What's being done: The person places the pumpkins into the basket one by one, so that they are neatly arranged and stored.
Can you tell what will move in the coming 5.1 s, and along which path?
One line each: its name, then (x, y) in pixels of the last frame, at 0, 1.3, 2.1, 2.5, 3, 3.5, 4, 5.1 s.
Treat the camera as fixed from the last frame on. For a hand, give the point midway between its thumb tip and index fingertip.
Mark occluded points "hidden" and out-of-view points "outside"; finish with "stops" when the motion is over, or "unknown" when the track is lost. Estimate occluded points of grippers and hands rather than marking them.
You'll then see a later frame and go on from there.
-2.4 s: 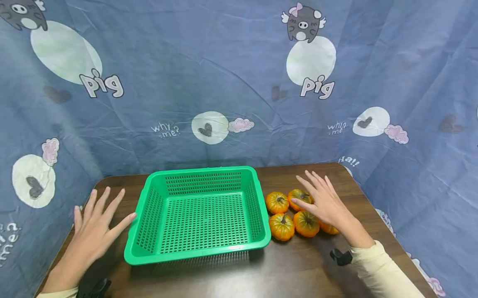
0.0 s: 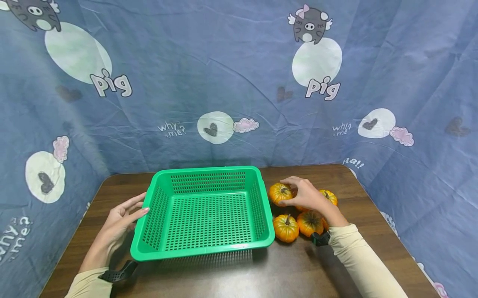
small orange pumpkin: (281, 194) (239, 179) (205, 192) (195, 197) (187, 201) stops
right hand: (272, 192) (231, 178) (197, 192) (186, 196) (178, 199) (175, 201) (178, 198) (225, 172)

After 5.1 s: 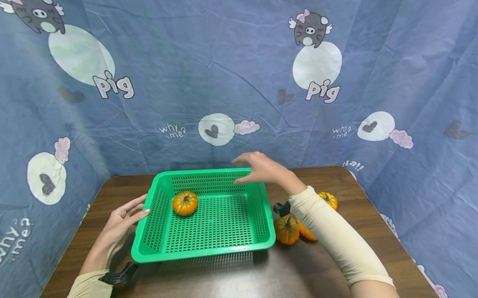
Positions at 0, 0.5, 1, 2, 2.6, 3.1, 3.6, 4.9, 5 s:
small orange pumpkin: (304, 203) (304, 203) (304, 203) (303, 202) (300, 199) (295, 194) (284, 183) (236, 185) (233, 187)
right hand: (226, 173) (261, 175) (283, 190) (292, 199) (288, 197) (282, 192) (272, 182) (226, 187) (223, 187)

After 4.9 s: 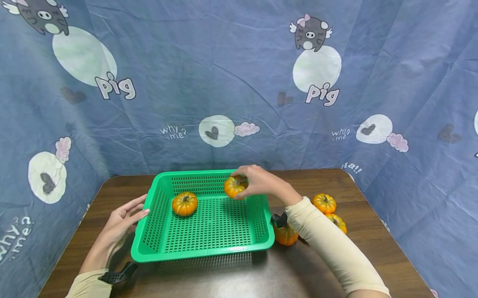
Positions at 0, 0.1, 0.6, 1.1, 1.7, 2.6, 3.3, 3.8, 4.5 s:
small orange pumpkin: (236, 186) (232, 188) (219, 193) (213, 199) (209, 202) stops
right hand: (226, 188) (222, 188) (209, 194) (204, 200) (200, 202) (200, 198) (216, 184) (241, 179) (280, 181)

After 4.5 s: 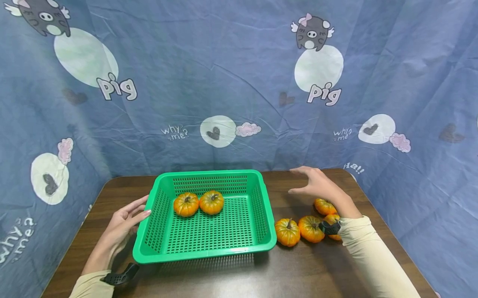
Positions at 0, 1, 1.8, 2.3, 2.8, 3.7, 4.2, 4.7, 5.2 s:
small orange pumpkin: (325, 205) (326, 204) (325, 202) (319, 196) (308, 190) (279, 180) (260, 182) (248, 186) (239, 191)
right hand: (282, 181) (315, 200) (314, 198) (307, 193) (297, 188) (268, 181) (250, 182) (238, 186) (229, 191)

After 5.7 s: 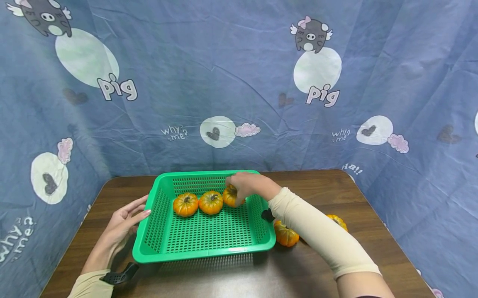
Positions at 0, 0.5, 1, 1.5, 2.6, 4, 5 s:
small orange pumpkin: (286, 233) (286, 233) (286, 233) (286, 233) (286, 233) (286, 232) (286, 222)
right hand: (225, 197) (222, 201) (222, 203) (220, 200) (242, 183) (275, 229) (277, 221)

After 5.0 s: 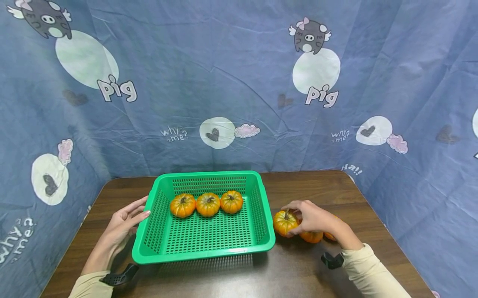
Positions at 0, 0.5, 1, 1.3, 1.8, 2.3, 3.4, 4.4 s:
small orange pumpkin: (285, 223) (288, 208) (280, 199) (266, 198) (243, 199) (217, 208) (183, 231) (180, 234)
right hand: (276, 221) (279, 207) (271, 199) (258, 198) (234, 198) (209, 208) (177, 230) (175, 232)

